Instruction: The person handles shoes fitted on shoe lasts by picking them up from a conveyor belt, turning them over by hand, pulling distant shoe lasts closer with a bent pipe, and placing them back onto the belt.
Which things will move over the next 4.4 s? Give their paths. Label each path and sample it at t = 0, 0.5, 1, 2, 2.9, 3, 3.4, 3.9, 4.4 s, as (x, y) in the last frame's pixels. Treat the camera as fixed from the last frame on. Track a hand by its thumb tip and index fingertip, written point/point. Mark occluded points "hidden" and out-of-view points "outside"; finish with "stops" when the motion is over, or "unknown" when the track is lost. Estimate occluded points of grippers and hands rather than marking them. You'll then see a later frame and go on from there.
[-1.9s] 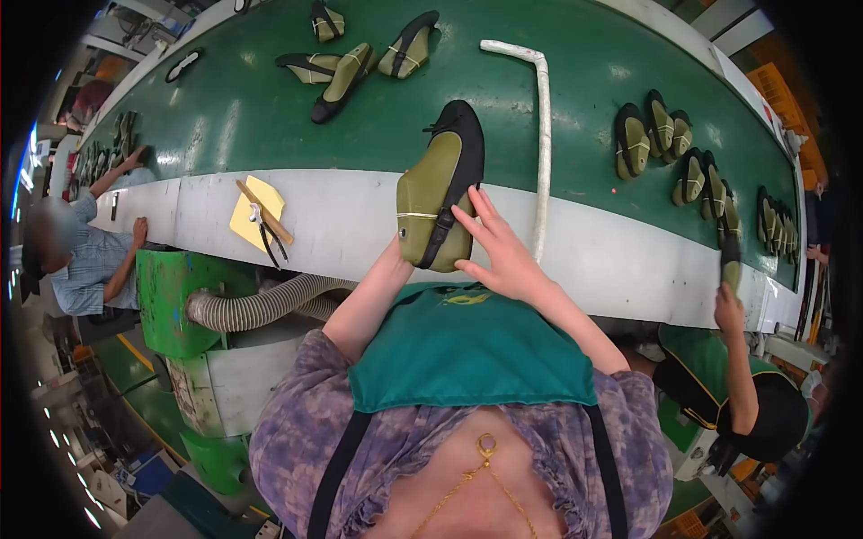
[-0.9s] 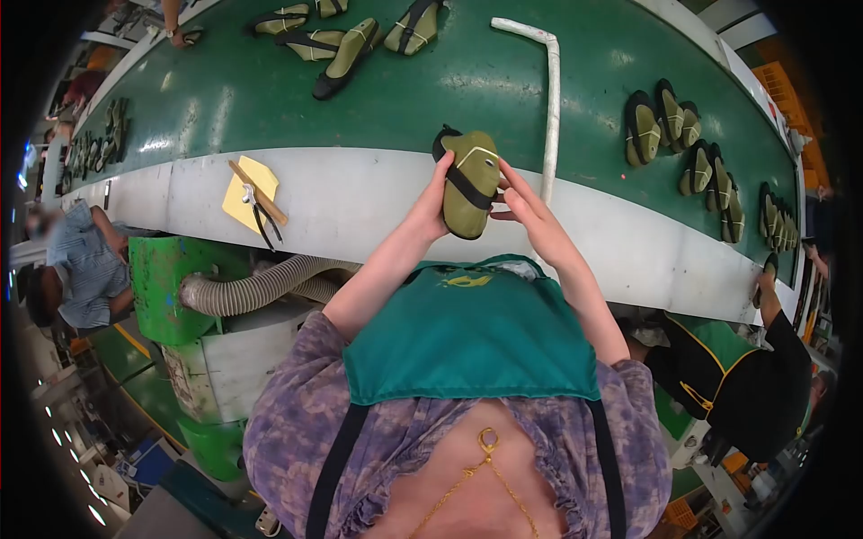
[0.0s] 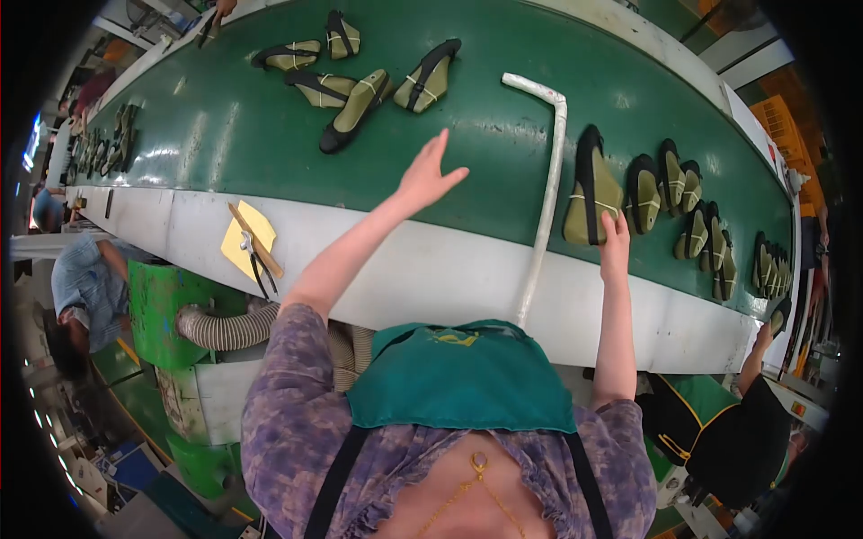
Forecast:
black shoe on green last: (593, 189) (620, 198) stops
black shoe on green last: (427, 78) (440, 67) (408, 149) (475, 292) (464, 289) (466, 288) (464, 280) (466, 273) (444, 253)
white bent pipe: (552, 182) (552, 182) (555, 180) (424, 266) stops
left hand: (465, 172)/(443, 128) (434, 108)/(418, 64) (393, 205)/(389, 167) (432, 303)/(426, 276) (439, 310)/(441, 262) (435, 309)/(439, 264) (425, 308)/(436, 266) (428, 304)/(436, 259) (428, 250)/(451, 246)
right hand: (606, 213)/(610, 202) (554, 263)/(577, 236) (544, 279)/(559, 260) (503, 294)/(514, 222) (476, 291)/(496, 235) (502, 286)/(509, 235) (507, 274)/(509, 232) (514, 267)/(520, 223) (502, 263)/(518, 222)

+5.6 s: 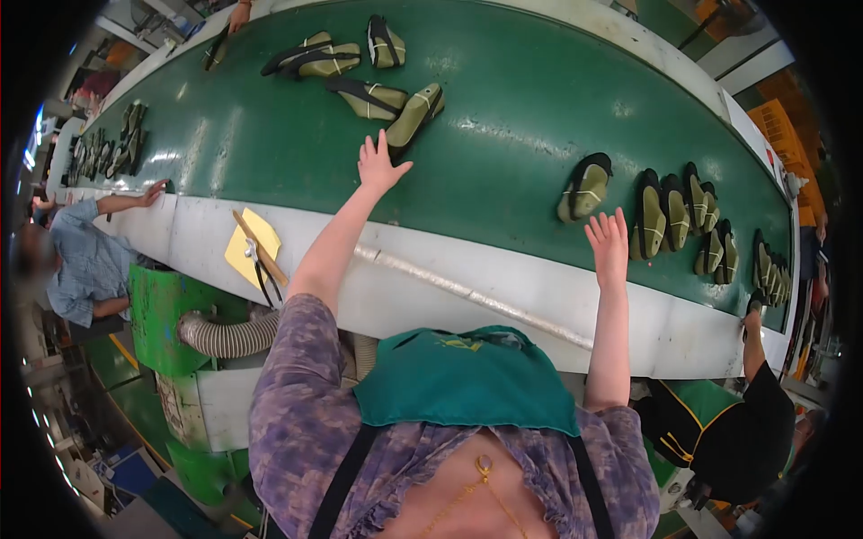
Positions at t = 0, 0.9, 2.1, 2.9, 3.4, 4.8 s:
black shoe on green last: (413, 119) (528, 261) (477, 329) (456, 280) (467, 298) (444, 258)
left hand: (409, 165)/(381, 128) (477, 274)/(488, 239) (475, 342)/(484, 296) (441, 248)/(485, 256) (451, 318)/(475, 266) (421, 270)/(459, 252)
right hand: (611, 217)/(614, 210) (530, 260)/(544, 229) (477, 328)/(500, 286) (465, 349)/(515, 277) (455, 335)/(495, 269) (447, 326)/(486, 256)

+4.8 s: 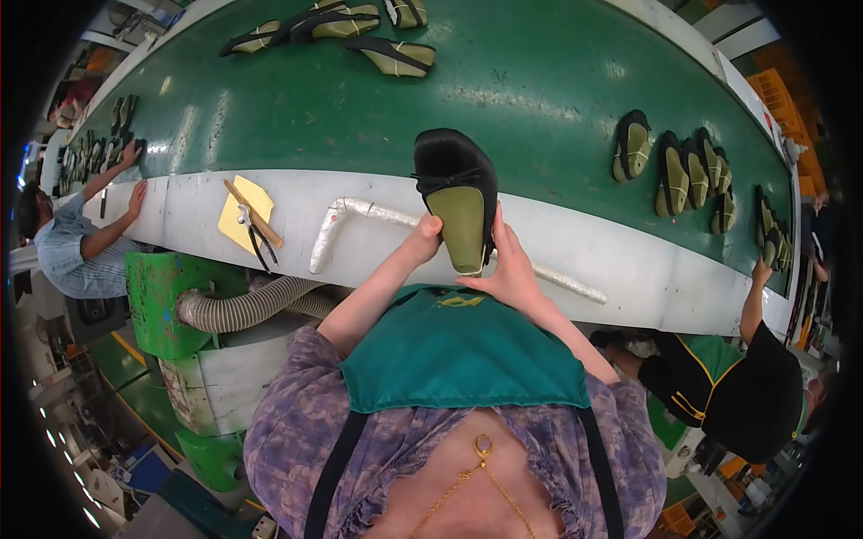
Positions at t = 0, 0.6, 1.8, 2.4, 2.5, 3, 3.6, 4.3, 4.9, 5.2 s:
black shoe on green last: (457, 198) (456, 188) (447, 209) (448, 211) (451, 209) (506, 99) outside outside hidden hidden
black shoe on green last: (394, 57) (394, 57) (394, 57) (394, 57) (394, 57) (394, 57) (394, 57) (464, 87) (523, 199) (547, 225)
left hand: (430, 217)/(469, 200) (434, 184)/(455, 184) (435, 187)/(422, 164) (426, 174)/(427, 170) (425, 177)/(425, 175) (423, 194)/(410, 169) (420, 207)/(412, 185) (433, 187)/(433, 176) (458, 187)/(491, 183) (486, 213)/(491, 198)
right hand: (460, 280)/(501, 201) (468, 267)/(500, 194) (469, 282)/(493, 212) (473, 280)/(491, 213) (470, 282)/(490, 216) (523, 99)/(508, 112) (447, 66)/(457, 34) (500, 126)/(465, 147) (517, 270)/(507, 217) (546, 222)/(543, 178)

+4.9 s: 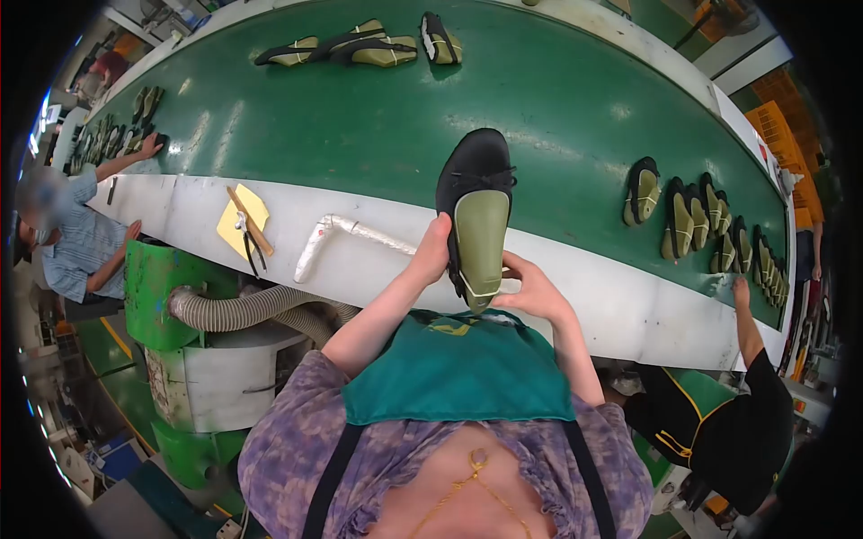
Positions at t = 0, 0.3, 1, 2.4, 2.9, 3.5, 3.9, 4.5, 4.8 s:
black shoe on green last: (476, 216) (486, 232) (479, 231) (467, 213) (477, 217) (541, 194) (612, 165) stops
white bent pipe: (415, 252) (415, 252) (415, 252) (415, 252) (415, 252) (415, 252) (415, 252) (434, 218) (507, 67)
left hand: (438, 212)/(475, 212) (461, 238)/(472, 225) (461, 204)/(489, 211) (430, 200)/(455, 184) (476, 228)/(461, 189) (458, 229)/(450, 209) (453, 233)/(453, 218) (443, 218)/(444, 201) (434, 233)/(437, 216)
right hand: (492, 300)/(487, 246) (523, 251)/(524, 207) (514, 232)/(510, 194) (513, 246)/(482, 242) (512, 252)/(478, 250) (562, 212)/(555, 208) (587, 181)/(606, 167) (522, 287)/(527, 279) (520, 139)/(522, 136)

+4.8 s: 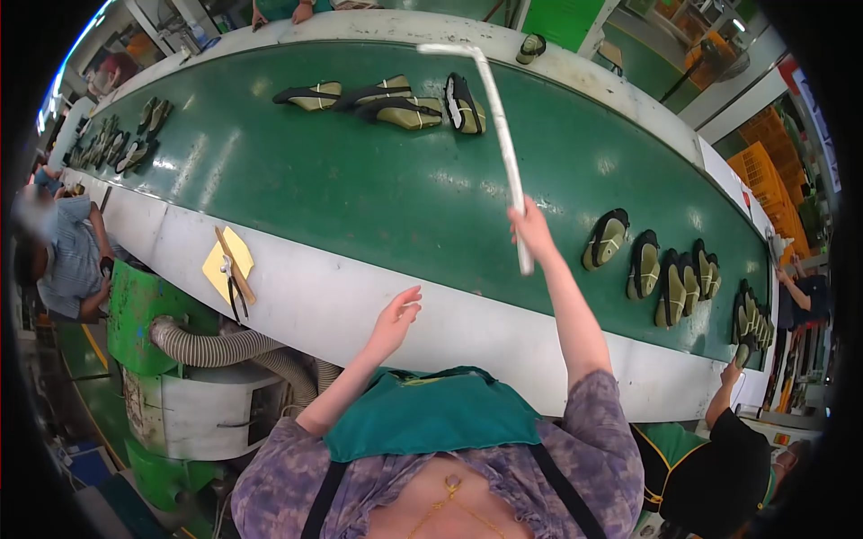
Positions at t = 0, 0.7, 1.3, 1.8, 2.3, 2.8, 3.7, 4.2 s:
black shoe on green last: (464, 105) (462, 152) (457, 204) (457, 204) (457, 204) (457, 204) (438, 268) (422, 279)
black shoe on green last: (403, 113) (403, 113) (403, 113) (403, 113) (410, 181) (431, 179) stops
black shoe on green last: (375, 93) (375, 93) (375, 93) (375, 115) (347, 173) (374, 172) stops
white bent pipe: (502, 135) (519, 242) (493, 143) (465, 158) (446, 253) (379, 312) stops
left hand: (414, 307)/(418, 289) (424, 324)/(429, 308) (397, 312)/(381, 281) (397, 318)/(379, 284) (394, 306)/(383, 282) (397, 314)/(399, 299) (426, 262)/(458, 267) (401, 258)/(436, 270)
right hand: (509, 212)/(512, 208) (525, 340)/(532, 320) (501, 212)/(501, 207) (492, 230)/(495, 217) (499, 369)/(501, 350) (487, 327)/(485, 310) (449, 297)/(449, 266) (446, 309)/(459, 270)

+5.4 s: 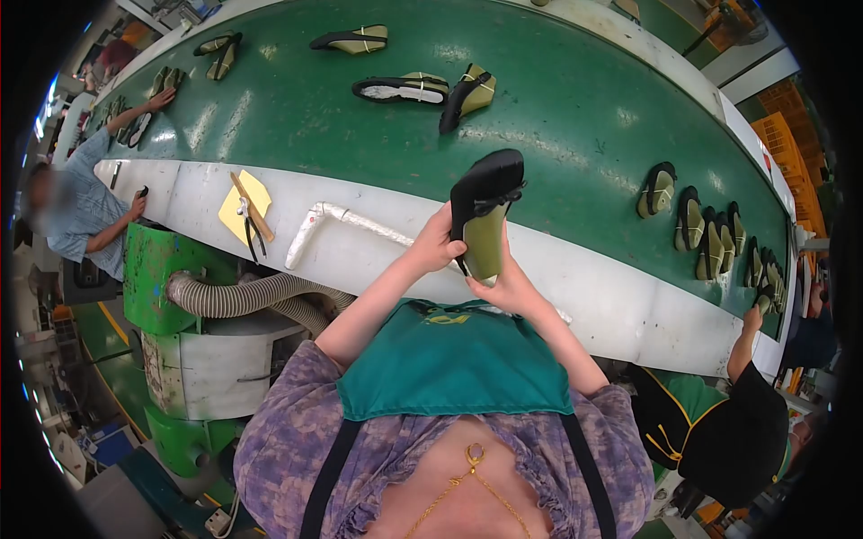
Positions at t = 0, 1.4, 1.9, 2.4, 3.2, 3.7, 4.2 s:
black shoe on green last: (484, 213) (460, 214) (485, 215) (611, 183) stops
black shoe on green last: (468, 97) (468, 97) (468, 97) (468, 97) (509, 125) (489, 212) (464, 219)
left hand: (466, 248)/(478, 200) (439, 189)/(480, 202) (477, 207)/(461, 195) (454, 216)/(455, 205) (443, 207)/(442, 190) (459, 197)/(499, 221) (448, 200)/(475, 216)
right hand: (469, 279)/(505, 210) (500, 238)/(498, 210) (510, 228)/(497, 223) (533, 143)/(539, 111) (530, 106)/(528, 98) (536, 165)/(545, 146) (477, 234)/(492, 195)

